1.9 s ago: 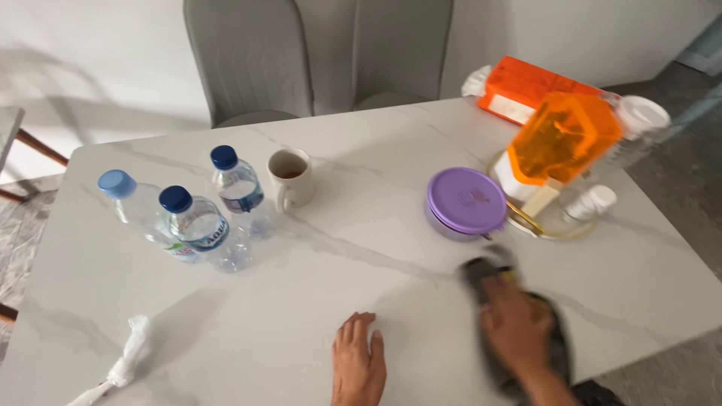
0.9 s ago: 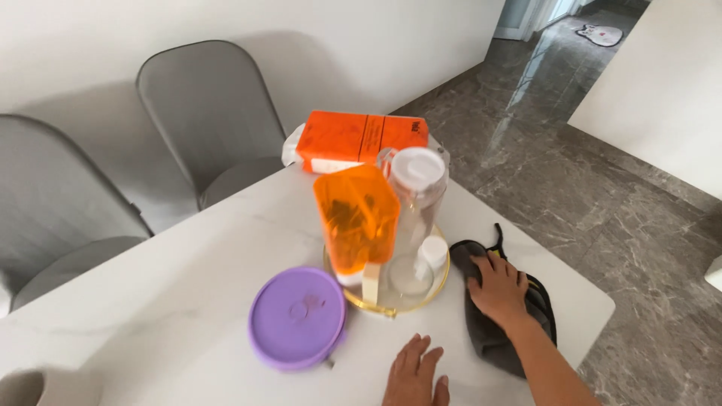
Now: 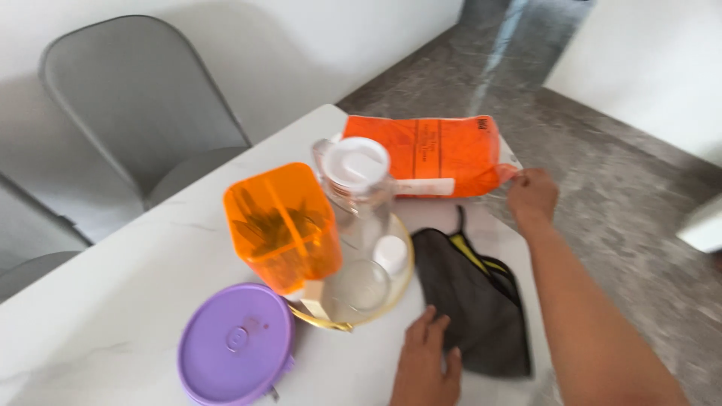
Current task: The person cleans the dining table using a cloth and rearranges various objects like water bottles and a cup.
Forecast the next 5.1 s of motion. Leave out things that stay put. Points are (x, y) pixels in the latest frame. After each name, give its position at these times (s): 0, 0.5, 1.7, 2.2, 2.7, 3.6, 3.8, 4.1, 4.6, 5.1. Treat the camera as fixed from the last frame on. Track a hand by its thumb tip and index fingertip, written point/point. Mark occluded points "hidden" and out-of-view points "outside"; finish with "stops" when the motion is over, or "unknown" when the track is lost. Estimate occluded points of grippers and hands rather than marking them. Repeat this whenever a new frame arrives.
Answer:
dark gray cleaning cloth: (474, 302) (474, 302) (474, 302) (489, 286) (357, 281) (152, 274) (167, 309) (262, 395) outside outside
orange tissue pack: (420, 156) outside outside hidden hidden hidden hidden hidden hidden hidden
left hand: (454, 354)/(443, 319) outside outside outside outside outside outside outside outside outside
right hand: (523, 177)/(519, 176) outside outside/(552, 390) (438, 300)/(448, 259) unknown

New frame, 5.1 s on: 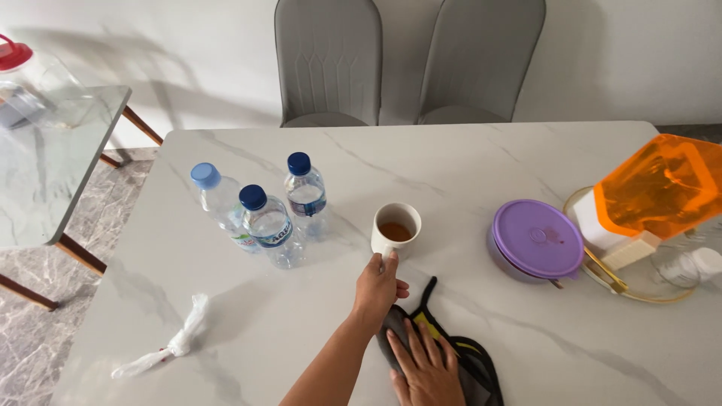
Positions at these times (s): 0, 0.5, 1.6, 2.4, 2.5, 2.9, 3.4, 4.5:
dark gray cleaning cloth: (440, 359) (401, 359) (275, 370) (283, 368) stops
white mug of tea: (396, 230) (412, 224) (46, 304) (58, 215) (68, 200) (101, 178) (13, 175) (40, 219)
knotted white plastic bag: (175, 342) (175, 342) (175, 342) (210, 306) (203, 303) (149, 236) (64, 207) (26, 204)
left hand: (394, 253)/(397, 268) (407, 247)/(409, 260) (80, 325)/(105, 339) (83, 242)/(102, 263) (92, 228)/(111, 247) (113, 204)/(132, 222) (12, 199)/(33, 212) (23, 233)/(39, 245)
right hand: (396, 371)/(396, 332) (356, 377)/(357, 344) (237, 342)/(255, 303) (243, 302)/(259, 286) (237, 301)/(259, 284) (188, 233)/(199, 227) (102, 206)/(113, 207) (94, 205)/(98, 203)

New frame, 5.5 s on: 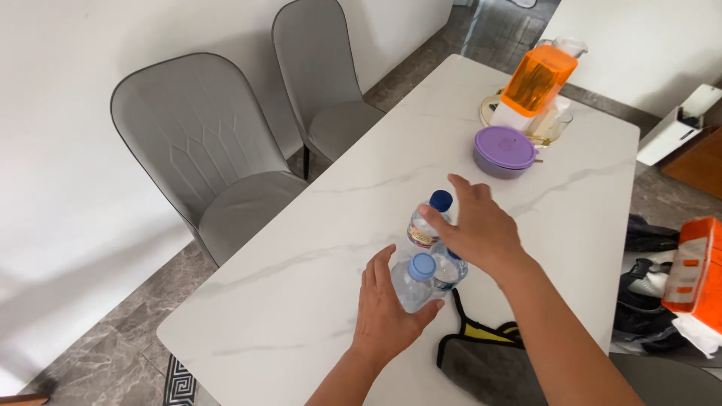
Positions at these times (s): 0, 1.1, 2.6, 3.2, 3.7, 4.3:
dark gray cleaning cloth: (491, 361) hidden hidden hidden (556, 363) (557, 287)
water bottle with light blue cap: (413, 282) outside outside outside hidden hidden
Aqua bottle with dark blue cap: (448, 268) outside hidden outside hidden hidden
water bottle with dark blue cap and blue-red label: (428, 222) outside outside outside hidden hidden
left hand: (440, 306)/(391, 247) outside outside outside (416, 380)/(412, 341) (439, 354)/(441, 348)
right hand: (425, 212)/(456, 182) outside outside outside (530, 388)/(523, 344) (522, 273)/(536, 253)

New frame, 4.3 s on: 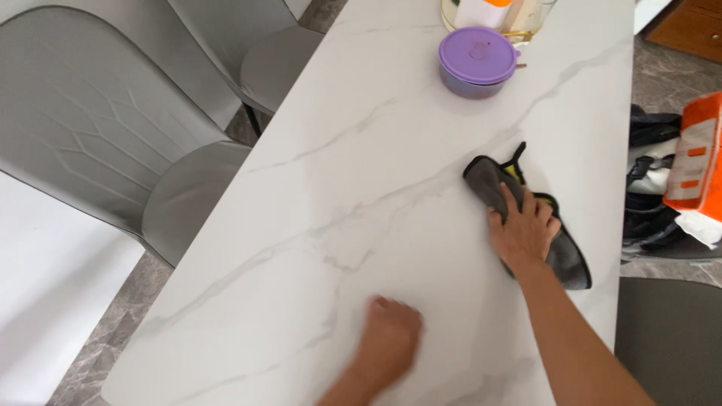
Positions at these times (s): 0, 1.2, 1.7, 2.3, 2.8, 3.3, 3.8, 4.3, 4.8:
dark gray cleaning cloth: (528, 223) (353, 265) (463, 333) outside (409, 380) outside outside outside outside
left hand: (408, 330)/(410, 322) (247, 233)/(250, 229) (294, 236)/(297, 231) (333, 257)/(340, 257) (362, 268)/(367, 269) (375, 285)/(379, 287) (407, 295)/(411, 293) outside outside
right hand: (489, 212)/(501, 185) (316, 282)/(317, 253) (426, 305)/(454, 287) (416, 393)/(442, 358) (413, 388)/(436, 382) outside outside outside outside

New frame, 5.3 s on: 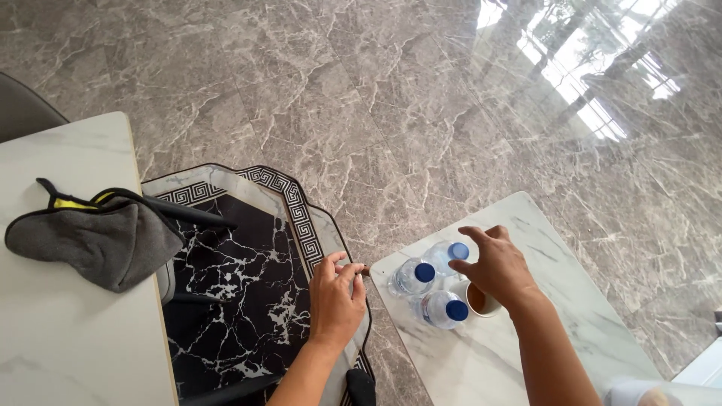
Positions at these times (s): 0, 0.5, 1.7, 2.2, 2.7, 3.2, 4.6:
water bottle with dark blue cap and blue-red label: (442, 309) (437, 310) outside outside outside (182, 367) (465, 307)
left hand: (359, 279)/(359, 268) (365, 292)/(364, 277) outside outside outside (242, 373)/(231, 304) (424, 327)/(410, 301)
right hand: (453, 260)/(461, 230) (444, 307)/(462, 292) (4, 351)/outside (13, 368)/outside (30, 353)/(22, 336) (277, 274)/(276, 271) (476, 309)/(482, 286)

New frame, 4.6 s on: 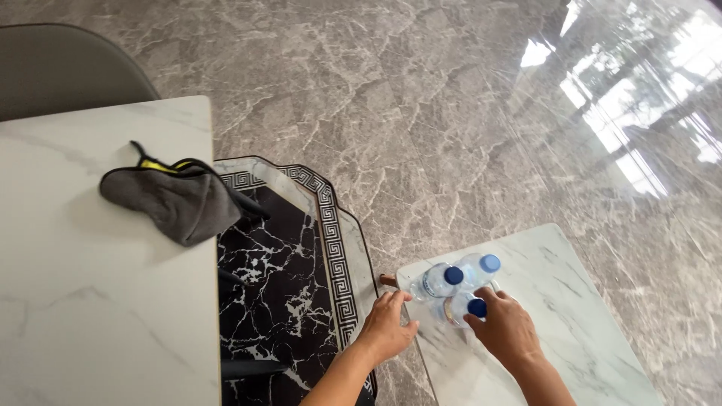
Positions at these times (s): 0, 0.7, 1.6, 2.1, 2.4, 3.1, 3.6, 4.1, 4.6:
left hand: (416, 324)/(407, 298) outside outside outside outside outside unknown
right hand: (469, 318)/(478, 298) outside outside outside (127, 390)/(123, 397) outside outside outside outside

